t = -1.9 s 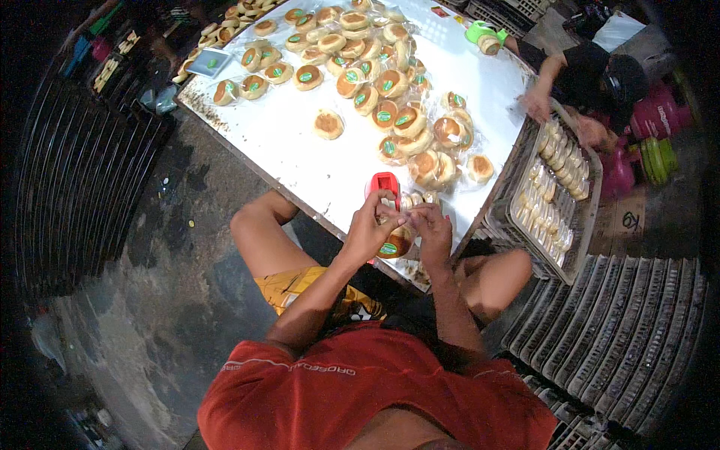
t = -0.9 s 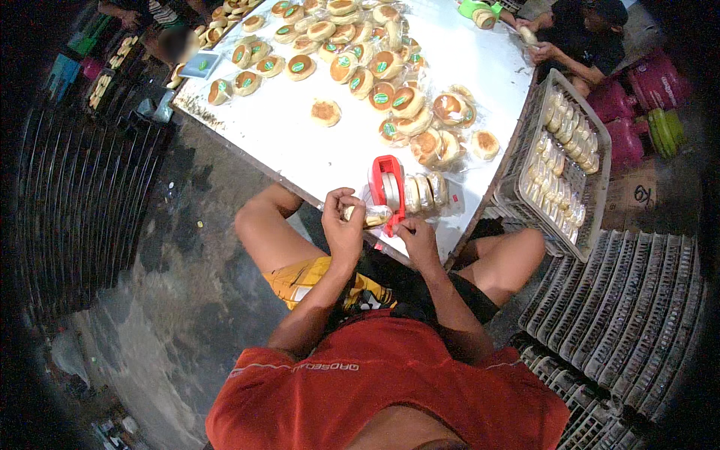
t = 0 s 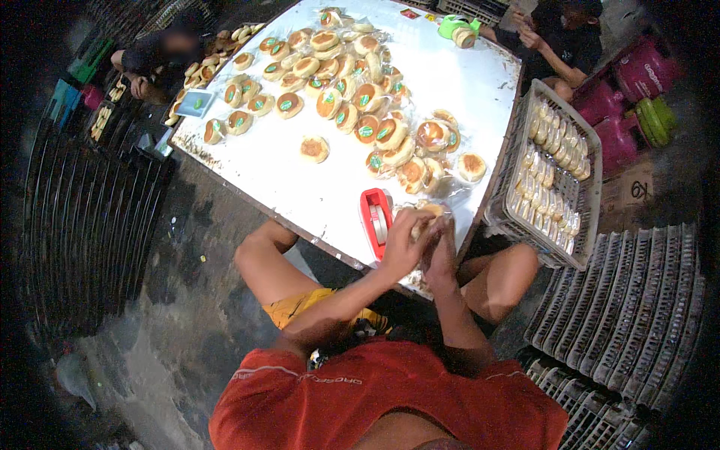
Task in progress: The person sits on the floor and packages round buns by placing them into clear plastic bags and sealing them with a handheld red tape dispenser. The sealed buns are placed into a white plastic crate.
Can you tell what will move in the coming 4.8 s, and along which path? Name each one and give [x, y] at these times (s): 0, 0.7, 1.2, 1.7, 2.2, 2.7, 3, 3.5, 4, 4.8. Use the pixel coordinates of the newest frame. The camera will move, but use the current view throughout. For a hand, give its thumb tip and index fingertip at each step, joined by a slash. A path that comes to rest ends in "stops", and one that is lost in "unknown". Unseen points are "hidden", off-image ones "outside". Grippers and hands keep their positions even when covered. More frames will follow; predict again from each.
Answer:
bagged round bun with green label: [425, 226] [453, 210] [438, 211] stops
bagged round bun with green label: [390, 133] [395, 140] [374, 235] [381, 260] [385, 252] [387, 254] [386, 252] [390, 240] [360, 238] [405, 228]
left hand: [420, 219]/[413, 206] [396, 138]/[387, 129] [372, 216]/[377, 210] [363, 222]/[384, 232] [372, 206]/[381, 207] [393, 230]/[391, 220] [394, 233]/[387, 216] [382, 223]/[382, 226] [350, 230]/[343, 220] [411, 247]/[406, 232]
right hand: [431, 222]/[441, 208] [440, 202]/[451, 196] [398, 209]/[396, 207] [397, 225]/[396, 231] [403, 228]/[396, 228] [405, 224]/[402, 219] [405, 227]/[402, 227] [402, 222]/[402, 224] [389, 261]/[395, 266] [428, 232]/[429, 219]

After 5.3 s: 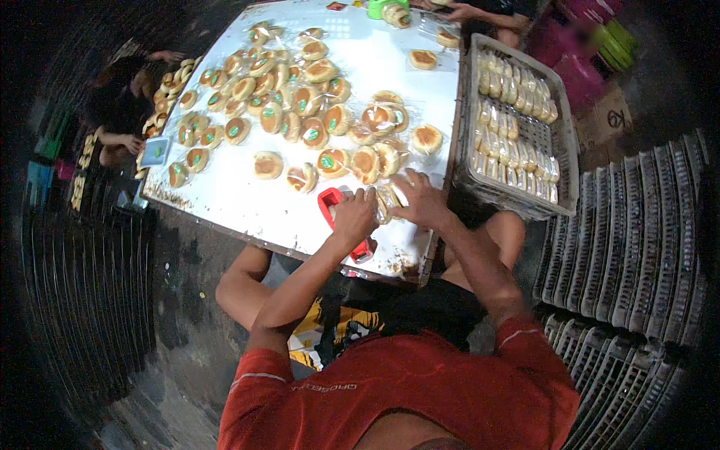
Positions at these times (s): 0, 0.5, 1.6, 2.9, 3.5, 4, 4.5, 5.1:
row of bagged buns: [388, 201] [429, 192] hidden hidden hidden hidden hidden hidden
bagged round bun with green label: [364, 164] [364, 164] [385, 156] [392, 250] [348, 266] [353, 253] [353, 250] [356, 241]
left hand: [377, 221]/[368, 195] [425, 219]/[422, 179] [388, 144]/[385, 134] [297, 246]/[330, 230] [312, 232]/[336, 234] [328, 220]/[334, 212] [346, 236]/[340, 221] [339, 231]/[339, 233]
right hand: [393, 210]/[397, 175] [446, 199]/[441, 166] [465, 152]/[462, 135] [358, 216]/[361, 232] [352, 229]/[347, 235] [356, 232]/[350, 232] [356, 227]/[353, 218] [357, 224]/[358, 225]

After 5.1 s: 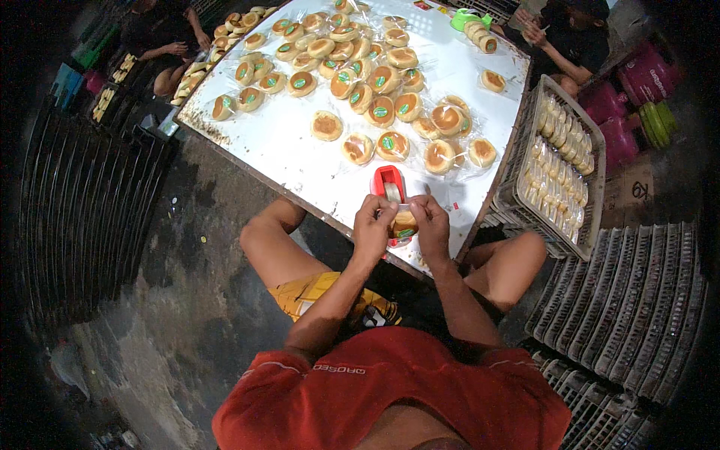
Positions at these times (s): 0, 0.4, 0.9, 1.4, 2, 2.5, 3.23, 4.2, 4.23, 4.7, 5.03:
bagged round bun with green label: [403, 223] [374, 222] [373, 227] [380, 209] [415, 186] stops
bagged round bun with green label: [358, 148] [358, 148] [358, 148] [358, 148] [357, 148] [388, 213] [393, 239] [397, 238] stops
left hand: [393, 207]/[391, 210] [358, 211]/[357, 207] [360, 215]/[358, 208] [371, 202]/[368, 196] [365, 152]/[354, 148] [391, 210]/[391, 195] [388, 209]/[397, 216] [393, 204]/[398, 198] [390, 200]/[398, 196] [401, 206]/[397, 201] [398, 213]/[393, 202]
right hand: [412, 206]/[412, 208] [405, 222]/[411, 224] [401, 243]/[404, 243] [405, 216]/[411, 197] [407, 183]/[418, 174] [411, 200]/[407, 190] [417, 200]/[408, 215] [408, 212]/[403, 213] [409, 210]/[403, 213] [406, 209]/[401, 206] [409, 210]/[405, 202]

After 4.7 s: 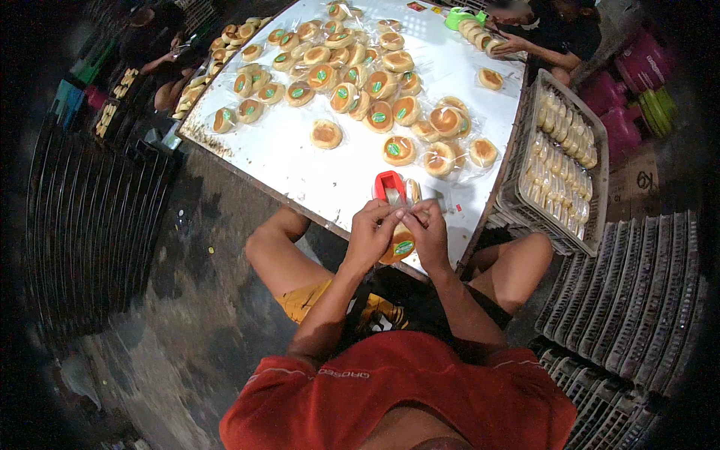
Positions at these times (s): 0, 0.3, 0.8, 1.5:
bagged round bun with green label: [397, 243] [399, 240] [398, 231] [374, 225]
left hand: [401, 213]/[398, 207] [399, 219]/[393, 208] [392, 212]/[386, 207] [362, 216]/[355, 208]
right hand: [407, 215]/[402, 212] [410, 216]/[406, 208] [407, 215]/[408, 214] [401, 244]/[408, 246]

